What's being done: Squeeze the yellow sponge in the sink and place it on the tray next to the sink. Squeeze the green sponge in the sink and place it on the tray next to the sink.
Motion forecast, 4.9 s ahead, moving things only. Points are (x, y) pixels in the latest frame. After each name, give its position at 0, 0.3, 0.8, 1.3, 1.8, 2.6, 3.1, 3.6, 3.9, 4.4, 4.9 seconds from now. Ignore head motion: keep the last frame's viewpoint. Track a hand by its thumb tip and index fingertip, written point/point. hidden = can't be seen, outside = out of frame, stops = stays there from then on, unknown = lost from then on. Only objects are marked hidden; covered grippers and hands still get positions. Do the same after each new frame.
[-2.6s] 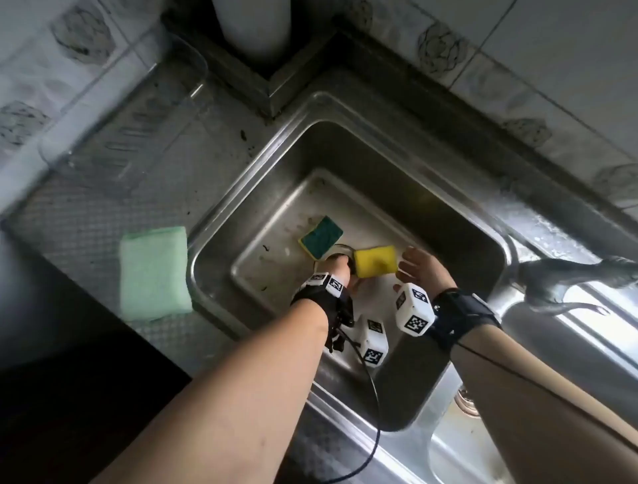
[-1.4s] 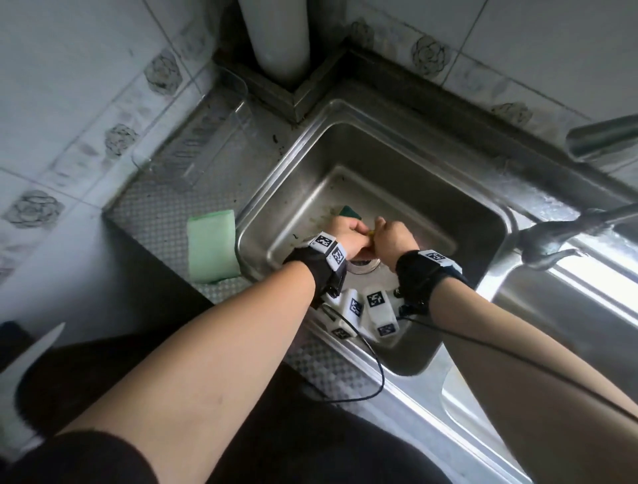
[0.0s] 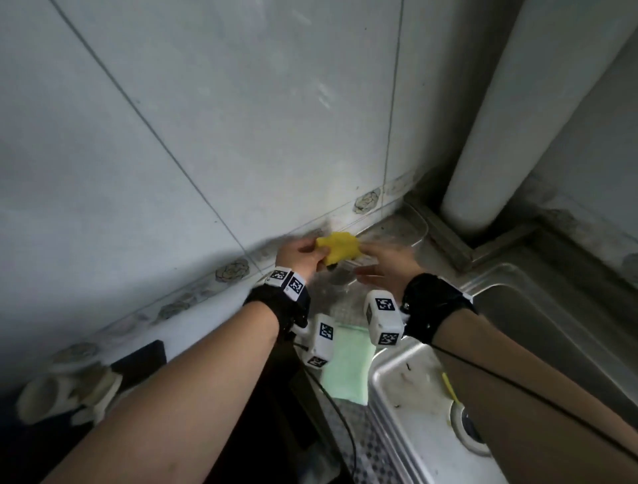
yellow sponge: (339, 247) (334, 264) stops
yellow and dark green sponge: (450, 387) (450, 387) (450, 387) (450, 387) (486, 385) (527, 379) (388, 255) (358, 253) (355, 253) stops
light green sponge pad: (348, 363) (348, 363) (348, 363) (348, 363) (348, 363) (348, 363) (348, 363) (348, 363) (348, 363) (377, 371) (475, 407)
left hand: (327, 251)/(320, 242) (328, 262)/(320, 257) (434, 272)/(428, 277) (454, 371)/(449, 371) (481, 387)/(476, 374) (539, 387)/(546, 378) (381, 265)/(371, 255) (347, 256)/(345, 252) (347, 256)/(341, 270) (376, 360)/(360, 346) (464, 374)/(455, 381)
right hand: (357, 246)/(356, 245) (343, 256)/(343, 257) (460, 306)/(454, 309) (490, 363)/(489, 364) (496, 360)/(490, 370) (561, 360)/(543, 368) (402, 267)/(409, 252) (367, 248)/(363, 248) (382, 259)/(380, 254) (379, 372)/(389, 361) (463, 411)/(479, 409)

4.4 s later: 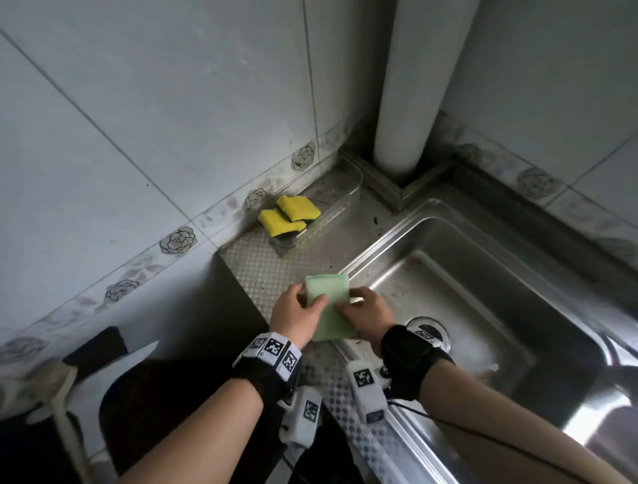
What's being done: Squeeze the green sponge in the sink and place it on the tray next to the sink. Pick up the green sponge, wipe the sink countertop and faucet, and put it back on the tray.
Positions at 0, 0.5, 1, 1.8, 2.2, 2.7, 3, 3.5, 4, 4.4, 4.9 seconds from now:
light green sponge pad: (330, 305) (414, 315) (373, 229) (322, 279) (309, 285) (351, 343) (454, 466) outside outside (637, 435) (625, 345)
left hand: (327, 294)/(313, 288) (401, 290)/(396, 300) (365, 228)/(365, 214) (306, 287)/(324, 270) (307, 305)/(311, 282) (332, 353)/(349, 343) (436, 468)/(454, 458) outside outside (591, 419)/(620, 423) (623, 348)/(602, 337)
right hand: (332, 305)/(340, 296) (402, 318)/(414, 313) (437, 343)/(436, 336) (422, 363)/(419, 357) (435, 384)/(433, 380) (471, 412)/(467, 405) (528, 437)/(529, 432) outside outside outside (610, 469)/(600, 457)

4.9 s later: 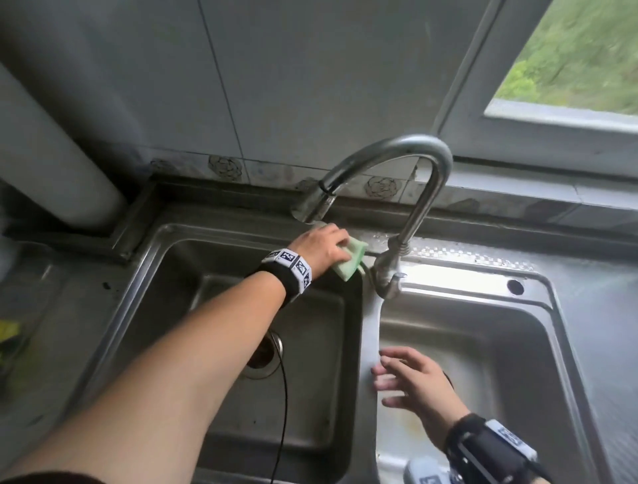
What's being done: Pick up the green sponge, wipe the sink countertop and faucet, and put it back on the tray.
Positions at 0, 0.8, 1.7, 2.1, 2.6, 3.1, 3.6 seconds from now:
light green sponge pad: (348, 256) (210, 224) (99, 406) (228, 452) (295, 439) (168, 362) outside
left hand: (347, 260)/(344, 257) (213, 236)/(220, 226) (90, 432)/(102, 423) (206, 470)/(215, 461) (288, 433)/(297, 411) (138, 371)/(125, 356) outside
right hand: (384, 363)/(379, 357) (214, 251)/(211, 224) (83, 450)/(82, 418) (222, 465)/(219, 448) (307, 455)/(306, 425) (183, 347)/(203, 322) outside

